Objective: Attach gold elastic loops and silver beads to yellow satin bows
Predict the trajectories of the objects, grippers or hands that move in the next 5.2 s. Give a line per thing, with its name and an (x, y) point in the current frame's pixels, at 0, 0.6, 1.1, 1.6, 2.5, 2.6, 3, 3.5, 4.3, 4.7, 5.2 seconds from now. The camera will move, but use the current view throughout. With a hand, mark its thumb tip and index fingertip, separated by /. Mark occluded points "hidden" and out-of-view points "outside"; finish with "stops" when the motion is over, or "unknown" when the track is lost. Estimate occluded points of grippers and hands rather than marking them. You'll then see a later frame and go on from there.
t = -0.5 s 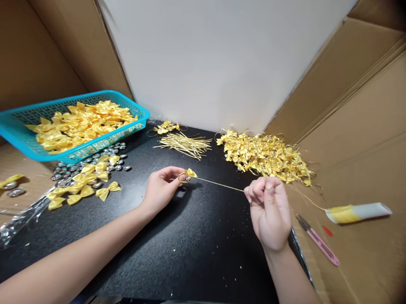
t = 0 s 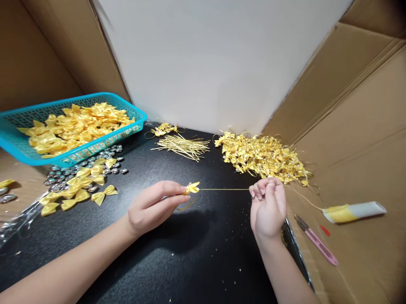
yellow satin bow with silver bead and gold loop: (192, 188) (190, 189) (192, 191) (205, 212) (204, 221) (204, 221) (199, 204) (193, 191) (199, 197) stops
thin yellow thread: (224, 189) (226, 189) (227, 190) (216, 205) (214, 208) (214, 209) (213, 210) (225, 195) hidden hidden hidden
left hand: (182, 198)/(189, 201) (183, 200)/(190, 203) (184, 207)/(192, 202) (190, 227)/(213, 229) (195, 240)/(219, 242) (194, 238)/(216, 240) (200, 203)/(197, 196) (196, 190)/(182, 190) (200, 199)/(201, 194) (200, 198)/(202, 194) (203, 199)/(203, 194)
right hand: (272, 179)/(267, 188) (279, 180)/(272, 188) (274, 181)/(269, 187) (215, 207)/(214, 204) (211, 212)/(207, 216) (210, 211)/(207, 216) (215, 205)/(210, 199) (282, 184)/(278, 175) (206, 202)/(203, 206) (206, 203)/(203, 208) (204, 205)/(198, 210)

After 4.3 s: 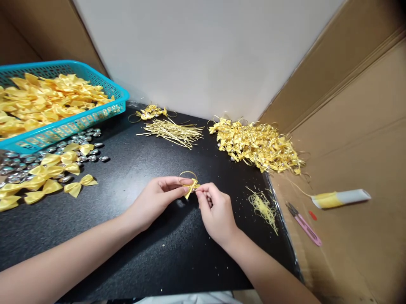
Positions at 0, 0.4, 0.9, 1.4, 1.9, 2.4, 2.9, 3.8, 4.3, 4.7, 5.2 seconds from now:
left hand: (192, 189)/(194, 184) (192, 188)/(194, 184) (196, 190)/(196, 183) (192, 189)/(192, 187) (191, 189)/(191, 188) (192, 190)/(190, 191) (192, 189)/(190, 191) (192, 189)/(191, 194) (189, 188)/(188, 191) (188, 192)/(188, 193) (188, 189)/(185, 195)
right hand: (199, 192)/(195, 196) (199, 194)/(195, 198) (196, 195)/(190, 200) (195, 194)/(191, 201) (195, 195)/(191, 201) (196, 193)/(192, 200) (196, 194)/(193, 201) (195, 194)/(191, 200) (194, 196)/(190, 202) stops

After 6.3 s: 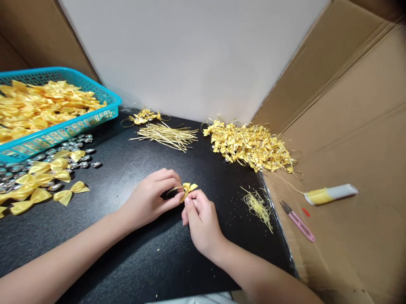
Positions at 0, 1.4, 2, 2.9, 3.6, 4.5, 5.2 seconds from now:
thin yellow thread: hidden hidden hidden (198, 193) (200, 197) (226, 179) (227, 181)
right hand: (186, 198)/(185, 207) (188, 196)/(187, 202) (188, 199)/(191, 205) (191, 196)/(191, 194) (191, 192)/(188, 195) (282, 169)/(277, 176) (270, 175)/(266, 182)

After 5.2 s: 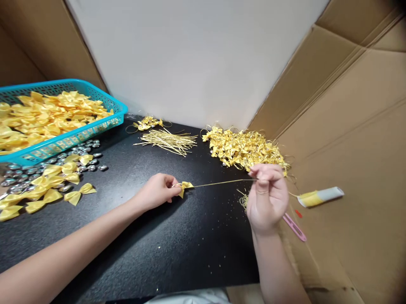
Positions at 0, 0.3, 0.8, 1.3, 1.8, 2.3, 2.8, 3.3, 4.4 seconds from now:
yellow satin bow with silver bead and gold loop: (185, 187) (186, 182) (187, 178) (191, 183) (189, 182) (176, 170) (179, 172) (184, 169) (192, 164)
thin yellow thread: (222, 182) (210, 187) (207, 175) (205, 168) (200, 152) hidden hidden hidden hidden
left hand: (183, 190)/(176, 196) (185, 184)/(179, 190) (187, 181)/(182, 186) (186, 182)/(180, 181) (205, 156)/(196, 173) (192, 147)/(198, 151) (190, 153)/(190, 165) (188, 160)/(191, 174) (192, 168)/(197, 157)
right hand: (258, 176)/(256, 183) (241, 172)/(238, 180) (217, 163)/(230, 146) (217, 152)/(227, 133) (210, 131)/(214, 130) (193, 155)/(195, 149) (192, 154)/(191, 156) (188, 154)/(186, 151) (189, 161)/(190, 161)

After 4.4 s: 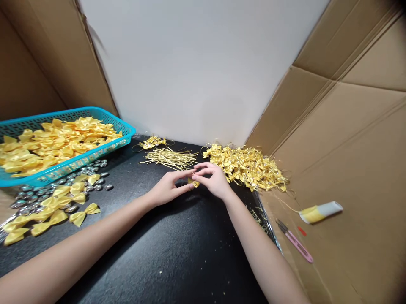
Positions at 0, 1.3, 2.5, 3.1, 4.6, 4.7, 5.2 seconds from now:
yellow satin bow with silver bead and gold loop: (194, 182) (195, 195) (195, 196) (195, 195) (199, 195) stops
thin yellow thread: hidden (199, 186) (202, 182) (203, 181) (207, 180) stops
left hand: (194, 186)/(199, 174) (192, 195)/(193, 193) (201, 190)/(199, 191) (199, 191)/(199, 194) (199, 192)/(200, 188) stops
right hand: (192, 178)/(192, 178) (198, 179)/(197, 178) (199, 177)/(199, 175) (204, 172)/(204, 170) (207, 169)/(209, 168) (208, 168)/(210, 167) (215, 160)/(216, 161)

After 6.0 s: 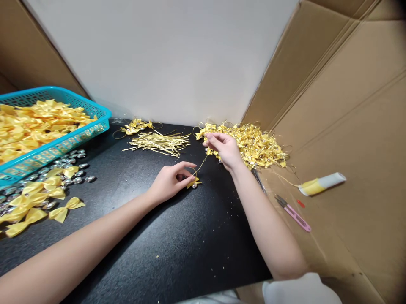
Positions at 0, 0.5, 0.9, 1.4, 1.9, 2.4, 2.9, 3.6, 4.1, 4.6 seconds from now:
thin yellow thread: (202, 164) (198, 172) hidden hidden hidden hidden hidden hidden hidden hidden
left hand: (195, 178)/(196, 169) (195, 176)/(195, 170) (194, 176)/(195, 166) (192, 175)/(192, 174) (192, 179)/(192, 179) (197, 178)/(194, 174) (192, 177)/(193, 177) (196, 178)/(194, 180) (197, 177)/(194, 177) (196, 177)/(194, 176)
right hand: (205, 134)/(204, 138) (199, 171)/(196, 167) (194, 177)/(194, 176) (195, 176)/(195, 176) (196, 176)/(195, 176) (194, 177)/(196, 177) (195, 174)/(196, 175) stops

